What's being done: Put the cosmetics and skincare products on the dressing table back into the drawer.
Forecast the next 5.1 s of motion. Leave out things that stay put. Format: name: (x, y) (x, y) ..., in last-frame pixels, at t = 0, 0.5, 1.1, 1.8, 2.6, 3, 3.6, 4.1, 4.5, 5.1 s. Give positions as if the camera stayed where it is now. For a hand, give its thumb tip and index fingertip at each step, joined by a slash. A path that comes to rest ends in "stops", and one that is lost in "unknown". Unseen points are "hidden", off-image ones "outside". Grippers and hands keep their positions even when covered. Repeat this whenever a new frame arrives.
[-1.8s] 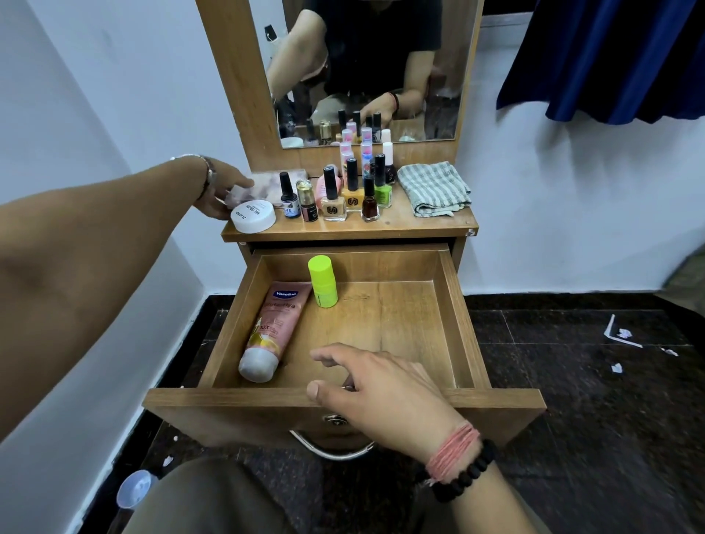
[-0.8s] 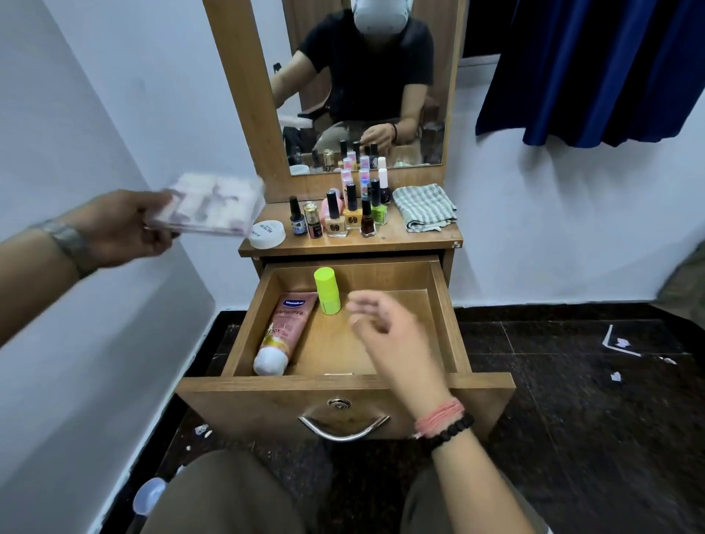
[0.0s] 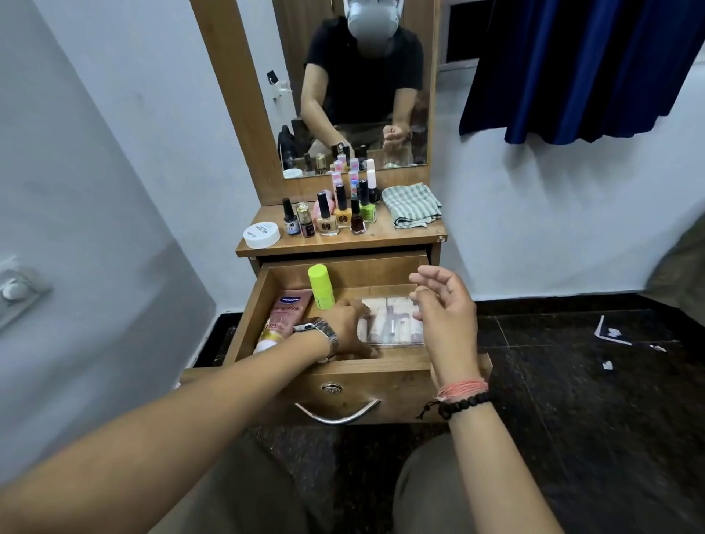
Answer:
clear plastic box of press-on nails: (390, 322) (393, 301) (381, 302) stops
round white jar: (261, 233) (261, 233) (268, 235) (276, 236) (323, 326) (318, 323) stops
beige nail polish bottle with black cap: (326, 220) (326, 220) (326, 220) (326, 220) (326, 220) (326, 220) (329, 221) (351, 280) (342, 288) (345, 287)
left hand: (376, 352)/(368, 312) (383, 314)/(374, 303) (294, 222)/(294, 219) (286, 250)/(264, 239) (323, 332)/(318, 320) (333, 249)/(322, 252) (321, 197)/(328, 191) (345, 258)/(350, 246) (343, 272)/(346, 264) (344, 269)/(344, 257)
right hand: (420, 289)/(417, 270) (400, 293)/(393, 291) (393, 299)/(391, 293) (391, 303)/(396, 288) (390, 306)/(388, 293) stops

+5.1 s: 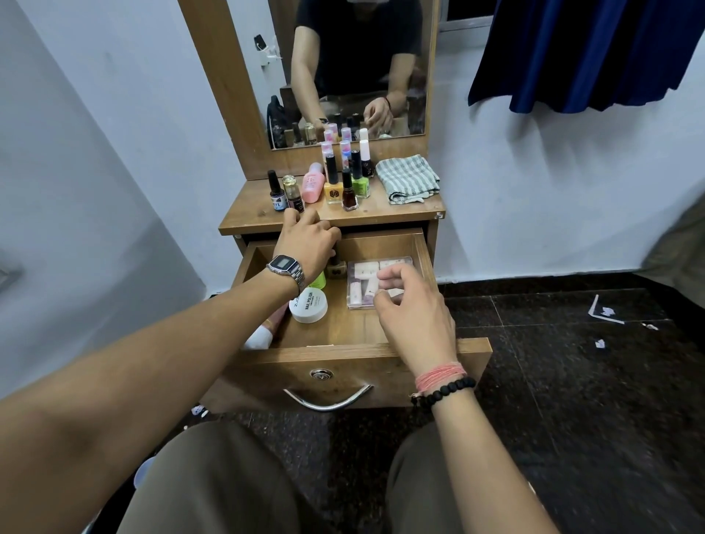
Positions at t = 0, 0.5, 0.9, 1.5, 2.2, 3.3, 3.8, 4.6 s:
orange nail polish bottle with black cap: (333, 187) (333, 187) (333, 188) (332, 235) (332, 279) stops
green nail polish bottle with black cap: (360, 183) (360, 183) (360, 183) (360, 183) (360, 183) (360, 183) (365, 181) (379, 211)
left hand: (336, 247)/(336, 235) (322, 154)/(335, 135) (329, 164)/(333, 156) (332, 208)/(334, 196) (332, 259)/(337, 242) (363, 146)/(362, 137) (367, 157)/(370, 149) (374, 186)/(376, 173)

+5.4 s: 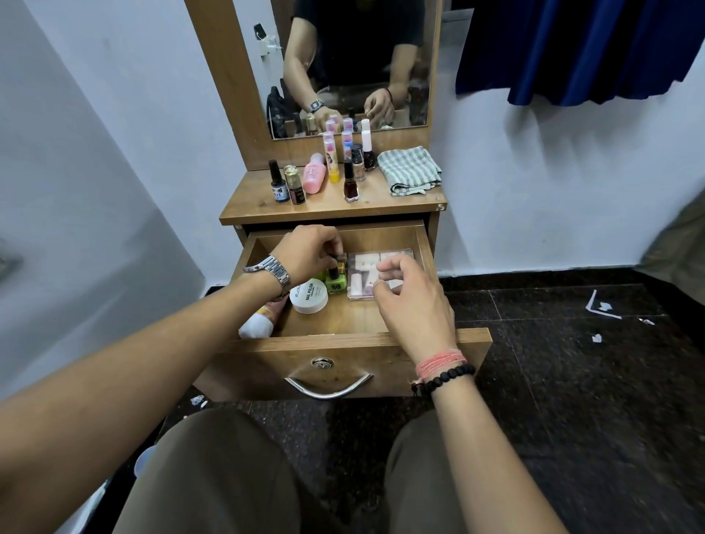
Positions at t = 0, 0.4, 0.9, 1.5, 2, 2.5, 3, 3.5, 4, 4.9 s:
pink bottle with lilac cap: (314, 175) (314, 175) (314, 175) (314, 175) (304, 171) (295, 167) (247, 81) (361, 242) (338, 305) (369, 307)
left hand: (332, 263)/(338, 255) (334, 255)/(333, 252) (252, 287)/(246, 268) (249, 287)/(243, 268) (246, 288)/(241, 268) (248, 290)/(244, 265) (254, 289)/(247, 268) (260, 295)/(254, 278) stops
right hand: (381, 280)/(378, 268) (379, 281)/(377, 270) (364, 262)/(356, 243) (291, 149)/(299, 140) unknown

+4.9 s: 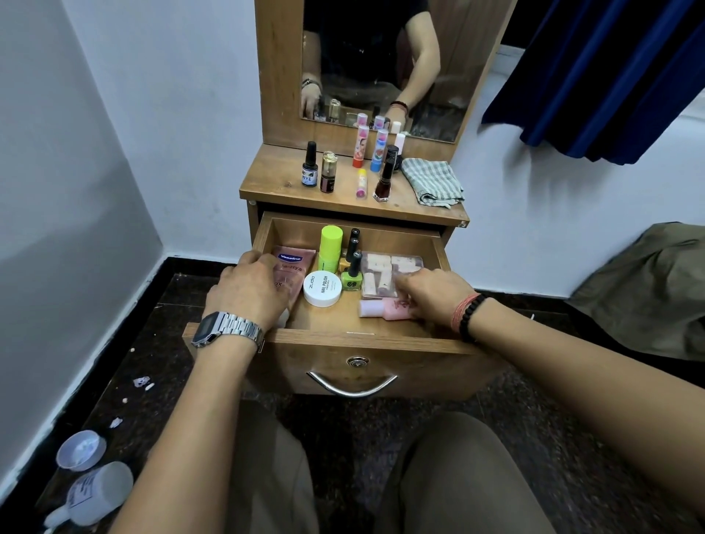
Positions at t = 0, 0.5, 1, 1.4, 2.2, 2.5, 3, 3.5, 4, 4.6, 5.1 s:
yellow lip balm tube with pink cap: (361, 183) (361, 183) (364, 185) (366, 186) (393, 283) (390, 280) (322, 291) (310, 299) (353, 248) (322, 273) (305, 295)
left hand: (289, 281)/(278, 266) (287, 281)/(277, 262) (287, 280)/(276, 264) (287, 282)/(278, 265) (394, 277)/(392, 259) (389, 280)/(383, 262) (324, 289)/(332, 277) (316, 300)/(319, 287) (348, 239)/(350, 221) (334, 266)/(337, 247) (310, 288)/(311, 268)
right hand: (406, 297)/(405, 286) (372, 231)/(373, 227) (360, 191)/(360, 189) (380, 180)/(369, 178) (397, 300)/(409, 293) (400, 298)/(402, 281) (442, 291)/(446, 265) (437, 291)/(441, 270) (431, 292)/(431, 269) (430, 287)/(432, 266) (424, 289)/(426, 271)

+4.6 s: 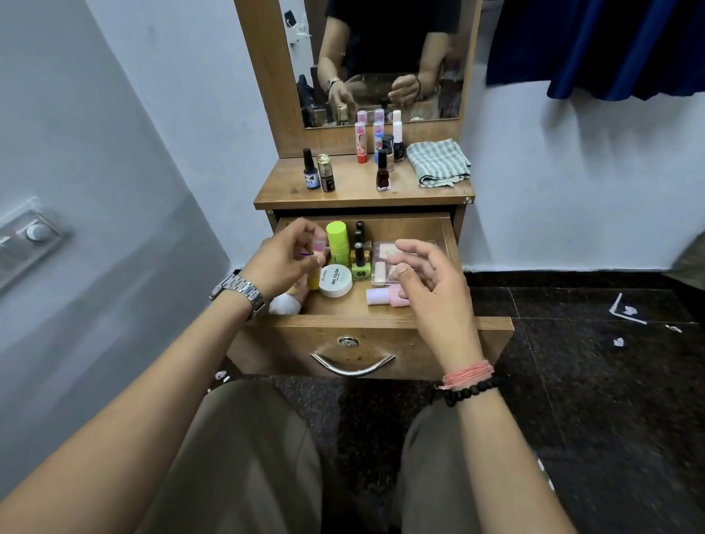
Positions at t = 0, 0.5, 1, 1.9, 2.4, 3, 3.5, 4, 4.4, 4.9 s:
yellow lip balm tube with pink cap: (316, 264) (312, 286) stops
red lip balm tube with pink cap: (360, 143) (360, 143) (360, 143) (362, 143) (344, 131) (326, 288) (330, 292) stops
blue lip balm tube with lilac cap: (378, 141) (378, 141) (378, 141) (378, 141) (378, 141) (378, 141) (378, 141) (378, 141) (377, 138) (355, 116)
left hand: (324, 256)/(324, 239) (312, 280)/(312, 262) (313, 219)/(312, 216) (364, 129)/(364, 118) (337, 114)/(340, 98) (326, 283)/(334, 269) (342, 265)/(344, 255) (371, 120)/(381, 109) (381, 132)/(376, 121) (351, 100)/(343, 87)

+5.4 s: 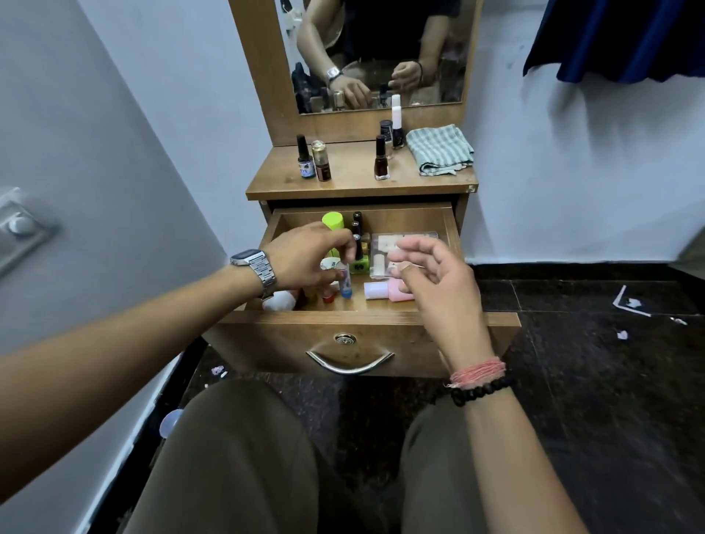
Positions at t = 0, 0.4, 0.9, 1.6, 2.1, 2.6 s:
black nail polish bottle with blue label: (305, 160) (305, 160) (305, 160) (280, 158) (362, 259) (361, 270)
left hand: (347, 274)/(352, 258) (346, 274)/(350, 256) (325, 193)/(330, 187) (278, 148)/(274, 139) (360, 250)/(369, 239) (365, 251)/(372, 244)

